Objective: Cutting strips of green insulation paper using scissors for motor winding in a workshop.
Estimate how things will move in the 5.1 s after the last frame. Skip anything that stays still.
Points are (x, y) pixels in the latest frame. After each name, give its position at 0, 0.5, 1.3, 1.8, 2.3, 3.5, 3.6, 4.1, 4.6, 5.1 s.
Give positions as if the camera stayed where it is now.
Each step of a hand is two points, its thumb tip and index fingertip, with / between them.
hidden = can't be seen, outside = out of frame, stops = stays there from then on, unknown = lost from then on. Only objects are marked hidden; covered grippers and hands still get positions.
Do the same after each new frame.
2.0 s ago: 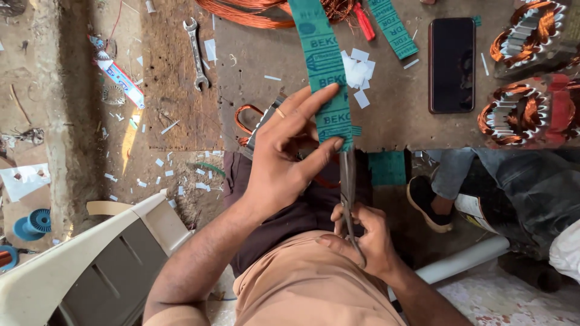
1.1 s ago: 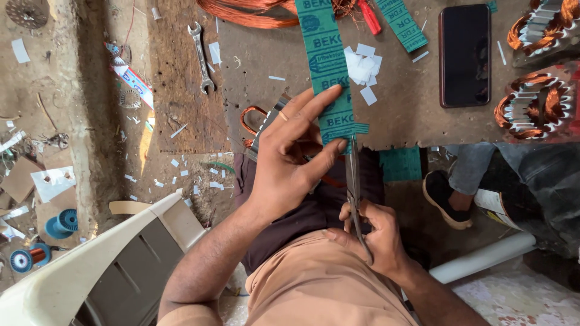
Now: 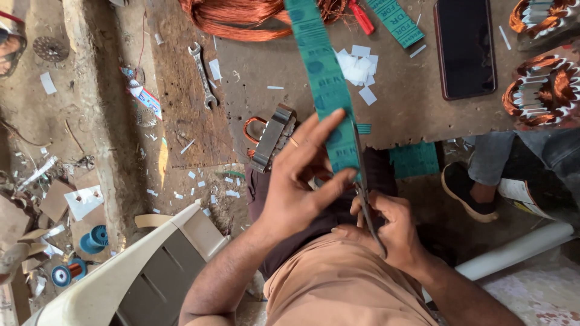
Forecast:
large steel scissors: (362, 186) (363, 188) (372, 182) (367, 181) (372, 176) (382, 177) (381, 177) (384, 175) (451, 180) (443, 154)
green paper strip printed BEKO: (327, 83) (330, 95) (344, 112) (336, 129) (351, 146) (361, 201) (360, 199) (362, 194) (312, 154) (294, 151)
left hand: (348, 175)/(338, 113) (347, 167)/(334, 104) (354, 192)/(345, 119) (353, 179)/(347, 110) (356, 183)/(352, 114) (360, 190)/(358, 119) (358, 190)/(357, 120) (361, 193)/(364, 124) (337, 164)/(317, 120) (370, 153)/(367, 138)
right hand: (338, 232)/(355, 216) (338, 234)/(357, 220) (340, 229)/(349, 207) (342, 235)/(351, 215) (343, 230)/(352, 206) (344, 223)/(354, 194) (345, 222)/(353, 194) (354, 215)/(359, 197) (395, 209)/(401, 189) (384, 180)/(393, 167)

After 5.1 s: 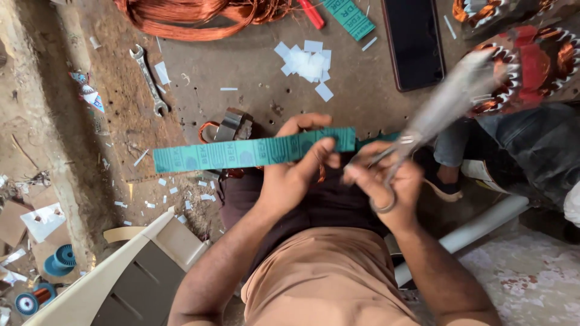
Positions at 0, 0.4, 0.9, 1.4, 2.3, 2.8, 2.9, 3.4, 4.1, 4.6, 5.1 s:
large steel scissors: (408, 141) (343, 158) (339, 152) (338, 152) (340, 152) (339, 153) (337, 153) (338, 154) stops
green paper strip printed BEKO: (256, 152) (248, 122) (248, 119) (254, 122) (263, 118) (270, 117) (272, 117) (280, 116) (305, 112) stops
left hand: (334, 147)/(331, 132) (328, 105)/(328, 91) (329, 106)/(328, 91) (327, 104)/(328, 91) (325, 104)/(327, 92) (325, 106)/(326, 93) (321, 105)/(325, 93) stops
right hand: (353, 173)/(361, 159) (321, 190)/(332, 178) (314, 186)/(328, 177) (314, 188)/(325, 171) (315, 186)/(326, 176) (315, 187)/(327, 178) (314, 189)/(325, 174) stops

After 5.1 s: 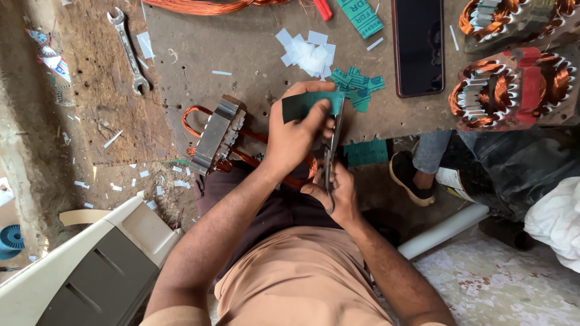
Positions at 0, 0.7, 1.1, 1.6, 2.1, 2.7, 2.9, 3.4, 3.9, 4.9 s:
large steel scissors: (331, 156) (333, 155) (335, 156) (336, 153) (332, 154) (330, 153) (333, 153) (346, 156) (429, 91) (443, 82)
green paper strip printed BEKO: (313, 104) (321, 104) (323, 103) (323, 100) (325, 100) (334, 100) (338, 102) hidden hidden hidden
green paper strip printed FDR: (361, 15) (361, 15) (361, 15) (361, 15) (361, 15) (361, 15) (361, 15) (361, 15) (361, 15) (301, 27)
left hand: (326, 101)/(332, 88) (333, 104)/(335, 90) (328, 103)/(336, 90) (326, 100)/(335, 87) (333, 102)/(336, 87) (330, 102)/(336, 88) (334, 102)/(338, 88) (331, 101)/(335, 73) (337, 141)/(346, 111) outside
right hand: (303, 187)/(315, 170) (303, 187)/(316, 170) (307, 186)/(318, 169) (307, 185)/(319, 169) (304, 183)/(315, 174) (304, 187)/(316, 170) (304, 185)/(316, 173) (316, 186)/(323, 174) (376, 111)/(388, 110) (388, 93)/(396, 97)

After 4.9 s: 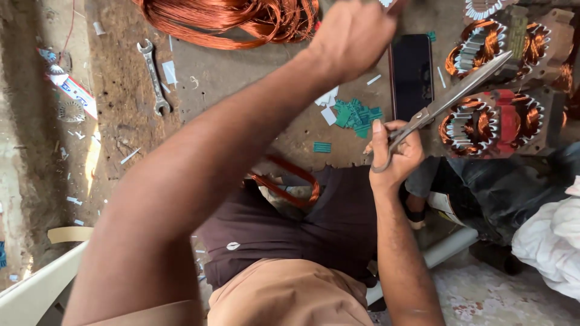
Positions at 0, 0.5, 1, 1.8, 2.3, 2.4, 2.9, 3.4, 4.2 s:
large steel scissors: (423, 117) (427, 106) (311, 209) (306, 207) (306, 208) (306, 206) (308, 205) (307, 208) (306, 196)
green paper strip printed FDR: (313, 65) (266, 76) (248, 90) (247, 84) (249, 88) (249, 87) (253, 96) (250, 111) (261, 109)
left hand: (376, 39)/(372, 39) (275, 146)/(275, 104) (273, 171)/(253, 125) (275, 177)/(255, 121) (281, 188)/(263, 134) (280, 189)/(263, 134) (281, 201)/(269, 147) (269, 197)/(249, 139) (284, 213)/(271, 150)
right hand: (377, 124)/(384, 127) (378, 121)/(387, 121) (285, 246)/(296, 226) (282, 245)/(298, 234) (282, 247)/(297, 229) (281, 248)/(297, 231) (282, 247)/(298, 229) (278, 253)/(295, 231) (277, 244)/(284, 212)

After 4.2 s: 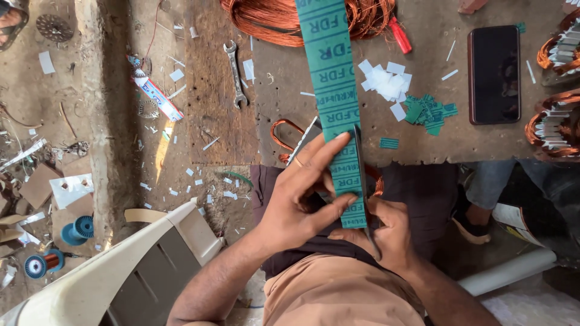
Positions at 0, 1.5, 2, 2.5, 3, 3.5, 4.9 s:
large steel scissors: (364, 190) (370, 177) (367, 179) (372, 182) (372, 183) (373, 183) (459, 176)
green paper strip printed FDR: (336, 100) (327, 127) (344, 158) (358, 180) (354, 186) (358, 203) (286, 225)
left hand: (348, 202)/(344, 138) (331, 169)/(327, 100) (343, 175)/(339, 107) (354, 190)/(353, 125) (355, 182)/(347, 115) (358, 196)/(352, 130) (401, 190)/(402, 173)
right hand: (333, 235)/(341, 205) (337, 224)/(341, 209) (334, 230)/(345, 201) (342, 229)/(350, 201) (340, 236)/(350, 213) (344, 228)/(348, 205) (402, 206)/(413, 184)

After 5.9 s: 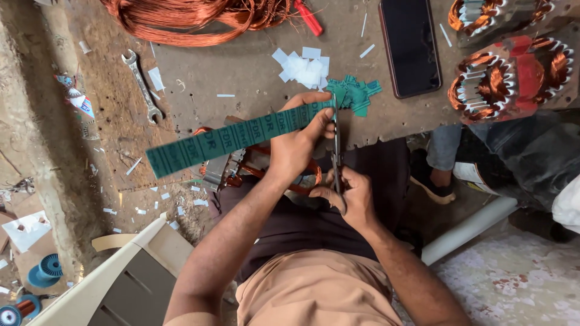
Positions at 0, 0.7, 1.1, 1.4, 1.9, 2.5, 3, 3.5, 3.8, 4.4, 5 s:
green paper strip printed FDR: (241, 136) (253, 132) (265, 128) (279, 123) (287, 117) (300, 117) (299, 117) (305, 115) (302, 114) (310, 114) (320, 113)
right hand: (312, 193)/(327, 186) (312, 194)/(323, 180) (313, 192)/(324, 182) (314, 191)/(327, 179) (314, 190)/(326, 172) (316, 192)/(327, 174) (316, 193)/(327, 172) (314, 192)/(324, 171) (315, 189)/(326, 180) (315, 190)/(325, 175) (315, 191)/(324, 172)

